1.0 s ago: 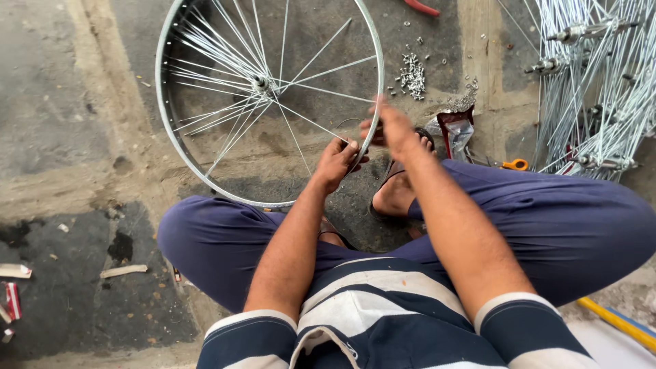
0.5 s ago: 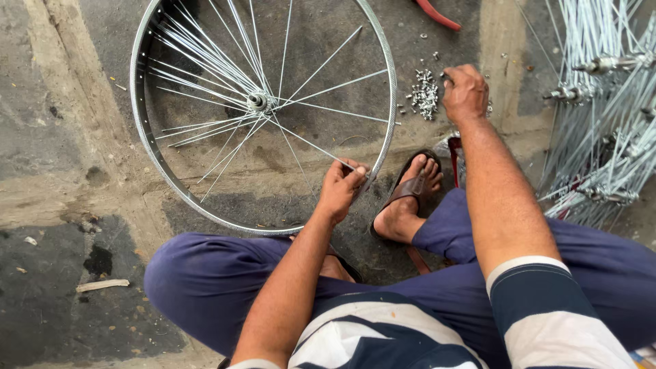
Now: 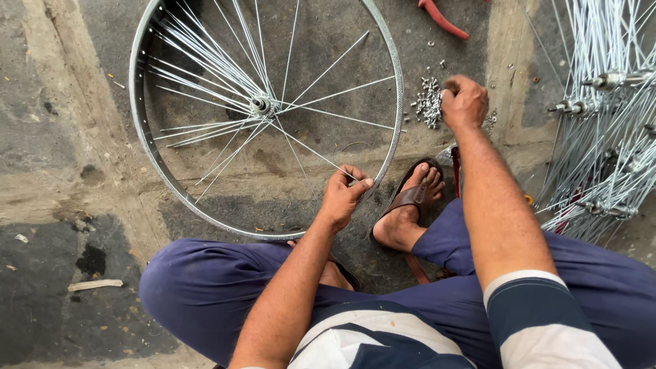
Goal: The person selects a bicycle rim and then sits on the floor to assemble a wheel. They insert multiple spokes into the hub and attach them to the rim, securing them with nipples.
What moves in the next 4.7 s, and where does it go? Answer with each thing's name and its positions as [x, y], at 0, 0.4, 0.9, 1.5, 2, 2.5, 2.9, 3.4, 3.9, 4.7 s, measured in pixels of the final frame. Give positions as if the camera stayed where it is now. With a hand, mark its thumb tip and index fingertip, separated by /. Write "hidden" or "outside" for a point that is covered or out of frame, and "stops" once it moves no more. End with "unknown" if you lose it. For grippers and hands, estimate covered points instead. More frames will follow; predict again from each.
silver bicycle wheel rim with hub and spokes: [264, 107] [266, 110] [270, 106] [266, 116] [266, 117] [272, 114] [284, 117] [299, 111] [299, 112] [272, 111]
small metal spoke nipple: hidden hidden hidden [386, 173] [386, 173] [404, 167] [402, 163] hidden hidden hidden
left hand: [371, 183]/[360, 177] [372, 181]/[362, 176] [376, 158]/[383, 154] [384, 162]/[389, 160] [381, 160]/[388, 155] [380, 148]/[386, 146] [383, 142]/[385, 144] [388, 139]/[391, 143] [397, 140]/[398, 146] [384, 141]/[388, 146]
right hand: [447, 93]/[449, 85] [439, 92]/[441, 92] [388, 153]/[392, 149] [393, 173]/[388, 165] [391, 169]/[392, 166] [413, 168]/[415, 160] [408, 165]/[413, 155] [405, 164]/[416, 150] [407, 163]/[418, 148] [404, 160]/[412, 145]

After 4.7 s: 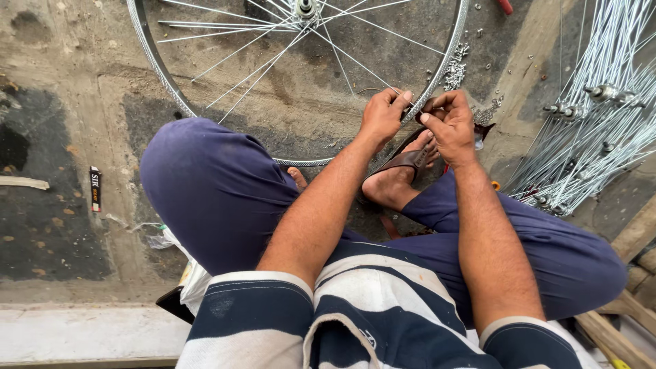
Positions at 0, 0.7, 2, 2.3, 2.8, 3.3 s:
silver bicycle wheel rim with hub and spokes: [300, 23] [298, 15] [296, 7] [296, 10] [295, 9] [300, 7]
left hand: [409, 93]/[407, 100] [407, 91]/[405, 104] [407, 98]/[404, 103] [405, 96]/[402, 105] [404, 94]/[402, 100] [396, 90]/[395, 96]
right hand: [425, 117]/[438, 103] [430, 103]/[419, 110] [418, 108]/[413, 117] [418, 108]/[414, 115] [427, 111]/[423, 111] [420, 106]/[420, 96]

